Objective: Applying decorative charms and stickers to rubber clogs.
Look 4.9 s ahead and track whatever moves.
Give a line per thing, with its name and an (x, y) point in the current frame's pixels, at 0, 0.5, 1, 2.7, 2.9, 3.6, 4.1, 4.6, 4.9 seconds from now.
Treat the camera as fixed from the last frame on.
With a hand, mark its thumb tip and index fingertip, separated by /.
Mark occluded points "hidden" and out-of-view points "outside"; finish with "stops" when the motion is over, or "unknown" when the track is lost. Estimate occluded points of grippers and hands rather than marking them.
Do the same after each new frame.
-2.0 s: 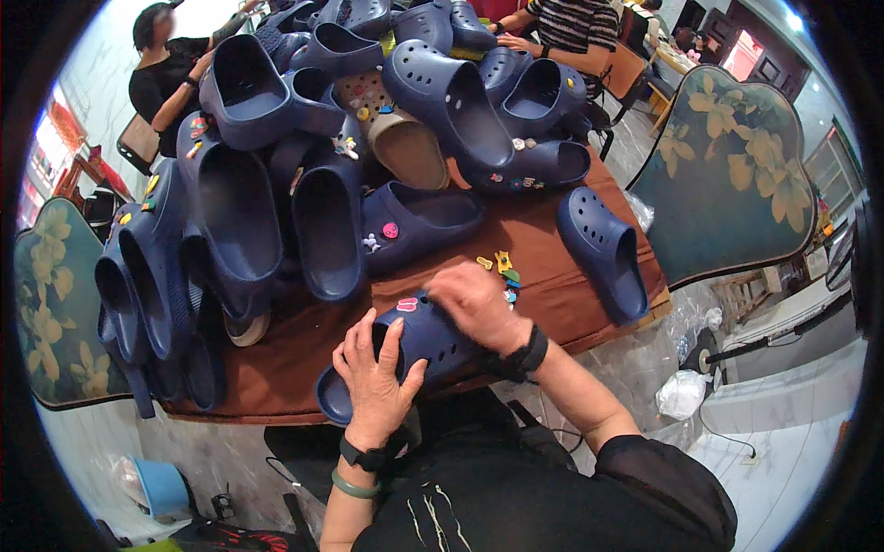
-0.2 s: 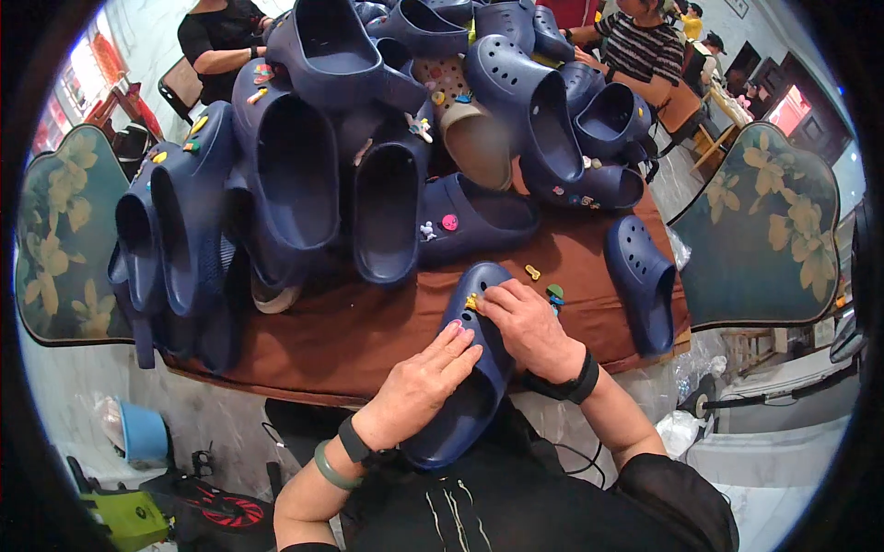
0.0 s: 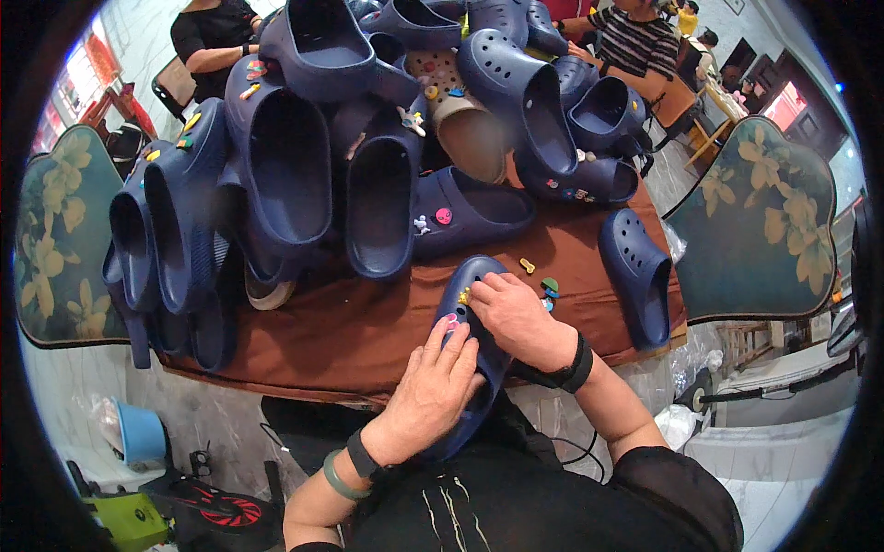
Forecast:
navy clog with bear and pink charms: (470, 356) (466, 345) (473, 333) stops
green semicircle charm: (550, 283) (550, 283) (550, 283) (550, 283) (548, 286) (505, 300) (497, 301) stops
left hand: (465, 389)/(479, 347) (479, 426)/(490, 360) (479, 423)/(490, 357) (471, 427)/(486, 363) (469, 428)/(482, 364) (473, 422)/(488, 359) stops
right hand: (485, 323)/(472, 307) (478, 332)/(474, 320) (511, 273)/(506, 264) (556, 287)/(556, 280) (539, 290)/(542, 281) (498, 304)/(502, 306) (489, 303)/(502, 293) (493, 299)/(501, 286) (485, 301)/(497, 277)

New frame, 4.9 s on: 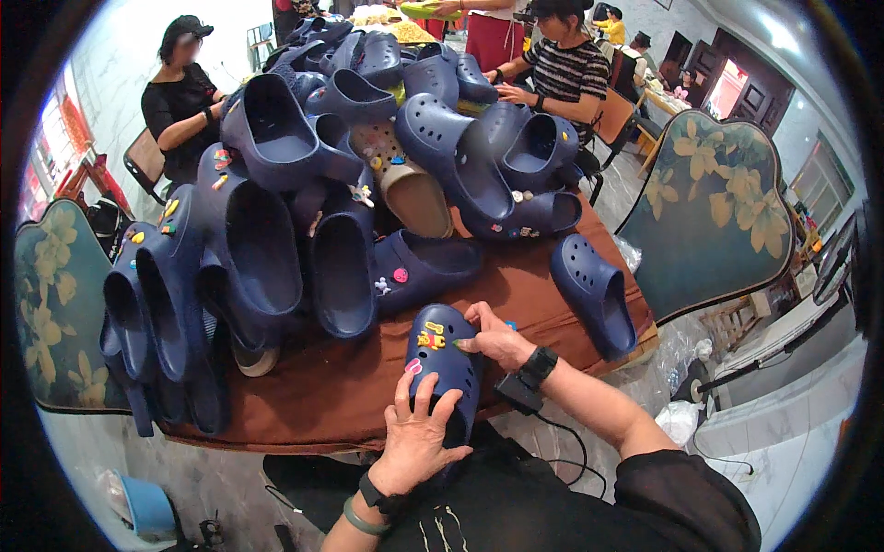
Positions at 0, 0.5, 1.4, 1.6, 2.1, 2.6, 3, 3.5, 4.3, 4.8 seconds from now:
small grey cartoon charm: hidden hidden (507, 337) (515, 329) (471, 386) (461, 388) (469, 388) stops
white and yellow cartoon charm: (505, 345) (505, 345) (505, 345) (505, 345) (505, 345) (505, 345) (505, 345) (487, 352) (469, 366) (471, 365)
right hand: (453, 345)/(461, 322) (480, 321)/(482, 314) (510, 346)/(504, 331) (518, 336)/(517, 324) (470, 401)/(471, 384) (466, 422)/(458, 392) (509, 351)/(511, 334) (492, 364)/(490, 356) (480, 384)/(467, 373) (512, 328)/(511, 317)

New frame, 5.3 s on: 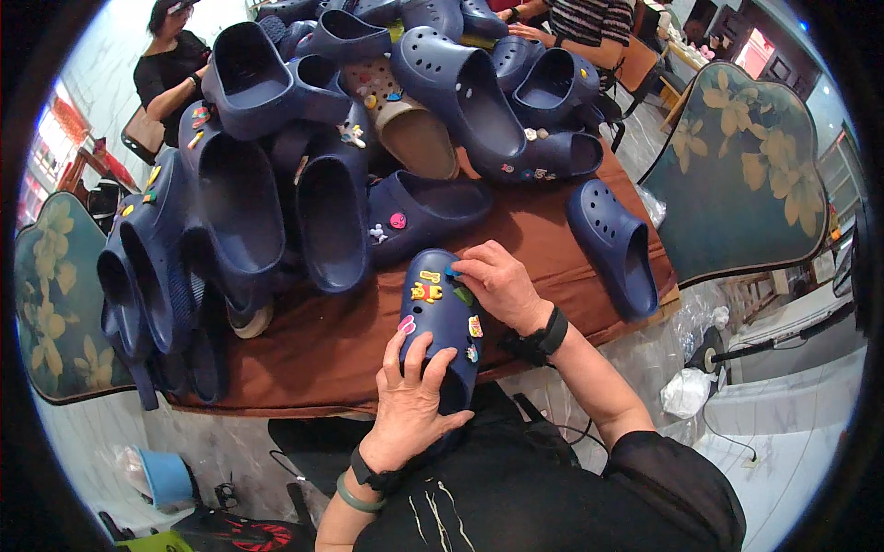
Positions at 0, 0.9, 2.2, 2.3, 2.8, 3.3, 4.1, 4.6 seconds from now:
navy clog with bear and pink charms: (442, 331) (427, 328) (436, 350) (426, 352) (426, 358) (451, 311) (540, 280) (592, 259)
plain navy clog: (612, 247) (612, 247) (612, 247) (612, 247) (612, 247) (612, 247) (641, 252) (648, 254)
left hand: (462, 418)/(455, 351) (473, 418)/(463, 351) (449, 394)/(424, 336) (416, 375)/(380, 331) (389, 377)/(386, 373) (404, 350)/(405, 337) (510, 290)/(501, 289) (582, 299)/(560, 280)
right hand: (463, 279)/(457, 267) (473, 271)/(467, 268) (458, 313)/(459, 285) (470, 315)/(473, 287) (462, 369)/(476, 321) (477, 359)/(497, 296) (622, 285)/(640, 277) (634, 283)/(654, 272)

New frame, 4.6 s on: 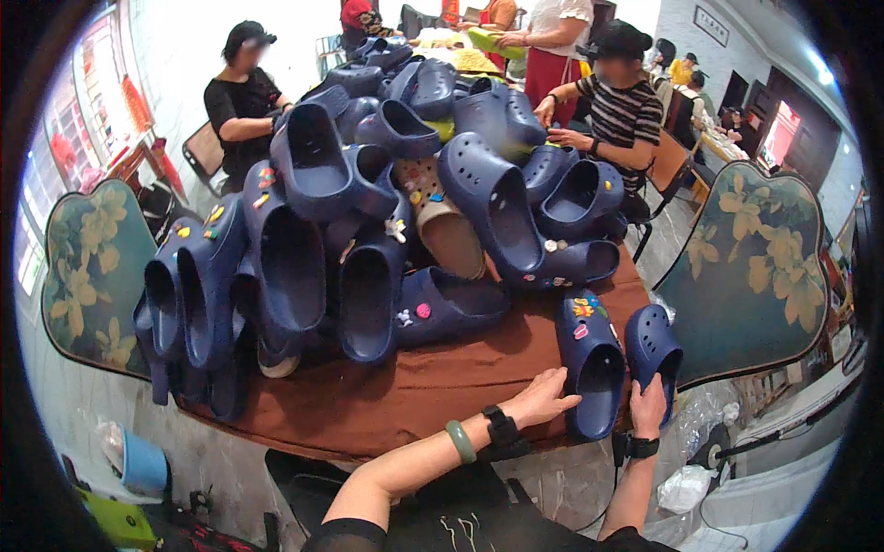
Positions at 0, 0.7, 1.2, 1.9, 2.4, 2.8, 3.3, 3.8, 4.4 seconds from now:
plain navy clog: (652, 356) (658, 337) (650, 364) stops
navy clog with Alice and heart charms: (166, 290) (166, 290) (173, 266) (182, 302) (443, 381) (442, 392) stops
left hand: (579, 397)/(562, 378) (350, 387)/(349, 374) (191, 279)/(188, 294) (189, 394)/(185, 386) (421, 398)/(427, 406) (390, 355)/(406, 358) (450, 449)/(414, 380) (437, 449)/(397, 384) (435, 449)/(401, 383)
right hand: (635, 384)/(657, 373) (649, 366)/(667, 357) (598, 400)/(601, 398) (508, 415)/(517, 397) (481, 373)/(497, 341) (490, 379)/(507, 348) (462, 379)/(458, 358) (400, 373)/(417, 363) (405, 369)/(418, 360)

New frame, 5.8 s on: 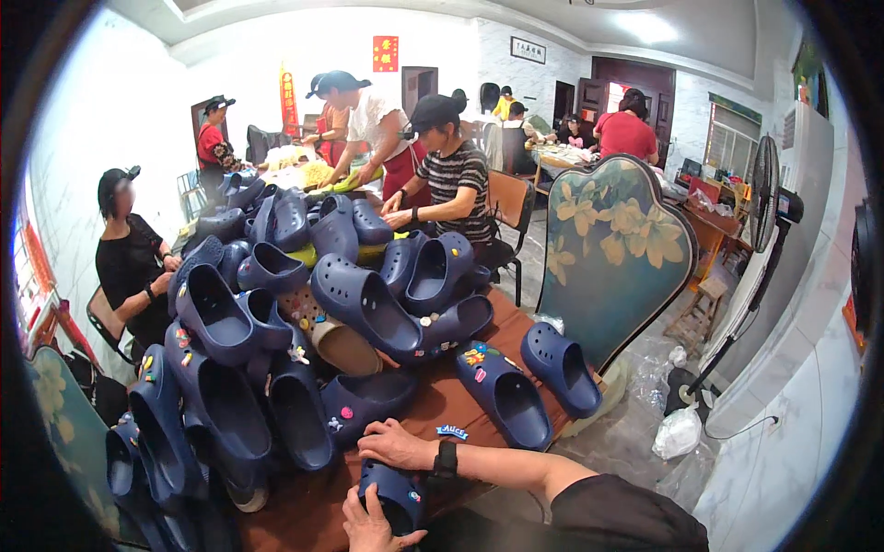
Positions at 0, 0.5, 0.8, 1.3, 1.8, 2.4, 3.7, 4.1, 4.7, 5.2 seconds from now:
navy clog with Alice and heart charms: (394, 497) (394, 490) (393, 489) (396, 476) (394, 479) (390, 483) (398, 478) (395, 476) stops
small brown figure charm: (383, 435) (383, 435) (383, 435) (383, 435) (383, 435) (383, 435) (383, 435) (378, 440) (386, 429) (408, 419)
small green and red charm: (367, 442) (368, 444) (367, 440) (400, 417) hidden hidden hidden hidden hidden hidden
right hand: (361, 458)/(361, 453) (372, 457)/(363, 454) (363, 446)/(362, 448) (398, 424)/(395, 415) (372, 446)/(365, 435) (366, 438)/(368, 430) (393, 415)/(390, 412) (389, 443)/(392, 421) (396, 431)/(395, 421) (414, 417)/(410, 403)

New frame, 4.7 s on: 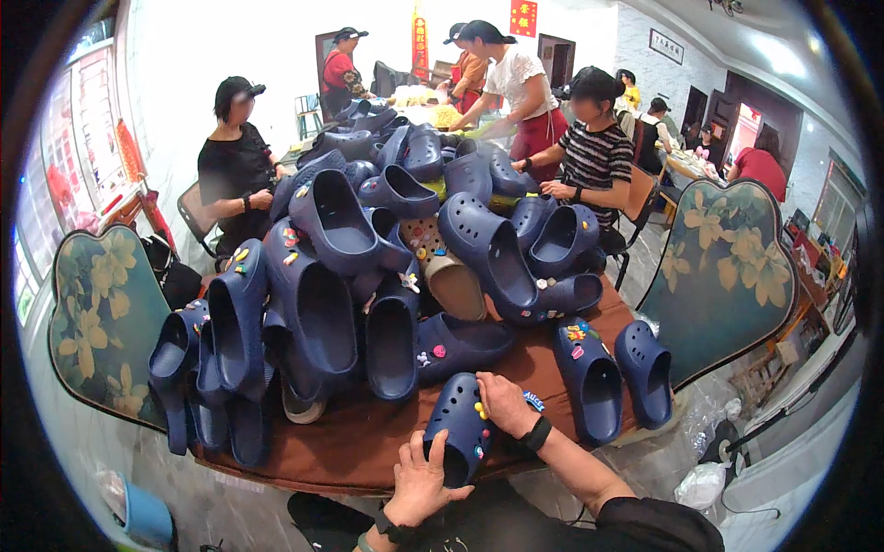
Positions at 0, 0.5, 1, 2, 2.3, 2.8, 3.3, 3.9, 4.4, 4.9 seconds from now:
yellow heart charm: (481, 408) (481, 408) (474, 399) (507, 396) stops
small brown figure charm: (479, 381) (499, 378) (497, 381) stops
right hand: (475, 387)/(478, 378) (497, 379)/(498, 364) (471, 404)/(481, 377) (474, 465)/(470, 445) (470, 464)/(475, 450) (472, 456)/(476, 449) (471, 452)/(476, 448) (468, 455)/(473, 448) (472, 451)/(470, 441) (476, 443)/(471, 443)

